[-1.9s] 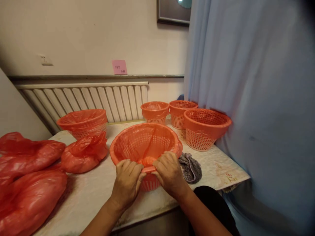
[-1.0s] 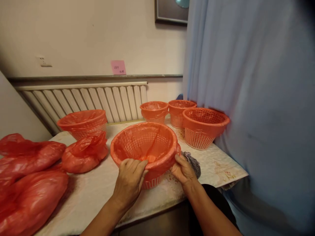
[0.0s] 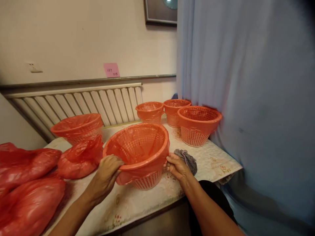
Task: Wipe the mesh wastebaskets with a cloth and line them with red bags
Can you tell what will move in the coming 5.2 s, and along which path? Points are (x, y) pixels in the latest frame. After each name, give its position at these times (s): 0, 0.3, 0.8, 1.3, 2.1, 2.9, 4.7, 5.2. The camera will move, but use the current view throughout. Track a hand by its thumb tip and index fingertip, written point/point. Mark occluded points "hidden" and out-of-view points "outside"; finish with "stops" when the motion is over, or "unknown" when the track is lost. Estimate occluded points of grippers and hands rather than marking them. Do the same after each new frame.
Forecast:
mesh wastebasket lined with an empty red bag: (138, 155) (140, 156) (140, 157) (144, 156) (165, 131) (169, 130) (166, 128) (166, 128)
small filled red plastic bag: (80, 160) (80, 160) (80, 160) (80, 160) (80, 160) (80, 160) (65, 165) (63, 165)
left hand: (120, 170)/(126, 166) (115, 176)/(125, 165) (132, 173)/(140, 168) (107, 185)/(104, 178) (116, 199)/(118, 190) (113, 197)/(118, 192) unknown
right hand: (166, 157)/(166, 156) (177, 150)/(179, 147) (166, 161)/(158, 153) (157, 160)/(157, 165) (165, 131)/(165, 133) (146, 140)/(146, 133) (83, 169)/(84, 170) (89, 134)/(87, 127)

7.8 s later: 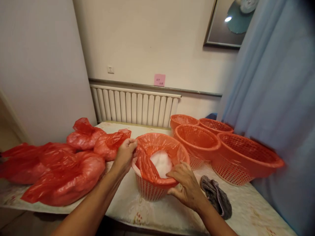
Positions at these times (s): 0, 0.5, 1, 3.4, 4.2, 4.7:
pale pink mesh wastebasket: (158, 169) (155, 170) (155, 172) (151, 176) stops
red plastic bag with white stuffing: (160, 158) (158, 158) (158, 159) (158, 154) stops
left hand: (138, 143)/(137, 144) (146, 168)/(146, 168) (154, 157)/(152, 156) (136, 132)/(135, 130) (139, 128)/(139, 128) (142, 131)/(143, 131)
right hand: (166, 196)/(166, 178) (163, 192)/(165, 178) (159, 190)/(167, 185) (173, 146)/(176, 152) (175, 144)/(177, 147) (173, 136)/(170, 131)

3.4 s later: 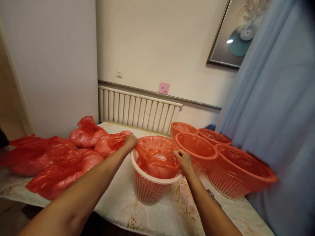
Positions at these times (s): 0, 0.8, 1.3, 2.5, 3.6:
left hand: (140, 134)/(138, 133) (143, 131)/(143, 131) (146, 134)/(146, 134) (129, 153)/(133, 141) unknown
right hand: (174, 151)/(177, 157) (176, 149)/(178, 153) (174, 141)/(172, 136) (186, 166)/(189, 144) (163, 152)/(168, 137)

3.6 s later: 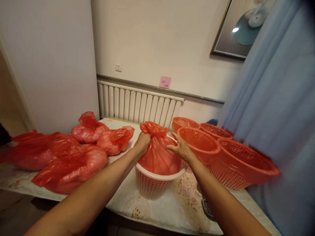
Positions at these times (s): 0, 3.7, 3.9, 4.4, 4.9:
red plastic bag with white stuffing: (158, 152) hidden (51, 210) (81, 209) (98, 221)

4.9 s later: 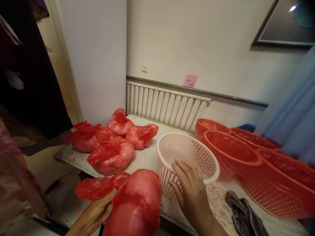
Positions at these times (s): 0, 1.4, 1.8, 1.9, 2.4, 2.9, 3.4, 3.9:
pale pink mesh wastebasket: (185, 165) (183, 153) (184, 152) (184, 152) (190, 155) (188, 155) (186, 158) (196, 168)
red plastic bag with white stuffing: (132, 202) hidden (126, 123) stops
grey cloth: (245, 214) (245, 214) (245, 214) (245, 214) (245, 214) (234, 205) (228, 212) (226, 199)
right hand: (175, 180)/(172, 167) (191, 167)/(187, 166) (191, 166)/(187, 165) (191, 166)/(187, 165) (207, 180)/(208, 167) (239, 213)/(246, 203) (246, 220)/(240, 207) (264, 213)/(265, 203)

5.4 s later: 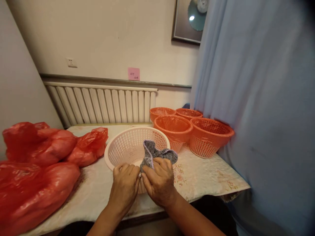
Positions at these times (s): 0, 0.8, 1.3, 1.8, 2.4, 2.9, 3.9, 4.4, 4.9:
pale pink mesh wastebasket: (137, 156) (136, 157) (137, 157) (137, 156) (137, 158) (138, 157) (139, 157) (141, 164) (153, 173)
grey cloth: (157, 156) (160, 152) (165, 150) (158, 156) (165, 148) (157, 159) (160, 158) (182, 165) (170, 164)
left hand: (139, 172)/(140, 178) (141, 172)/(140, 175) (134, 172)/(133, 178) (140, 174)/(139, 179) (130, 174)/(127, 180) (134, 175)/(135, 181) (140, 174)/(139, 180) (115, 166)/(113, 176) (135, 182)/(136, 192)
right hand: (143, 174)/(142, 171) (148, 165)/(149, 166) (165, 152)/(162, 153) (143, 171)/(144, 173) (166, 149)/(163, 150) (143, 176)/(142, 173) (151, 173)/(148, 168) (193, 150)/(189, 149) (170, 157)/(168, 152)

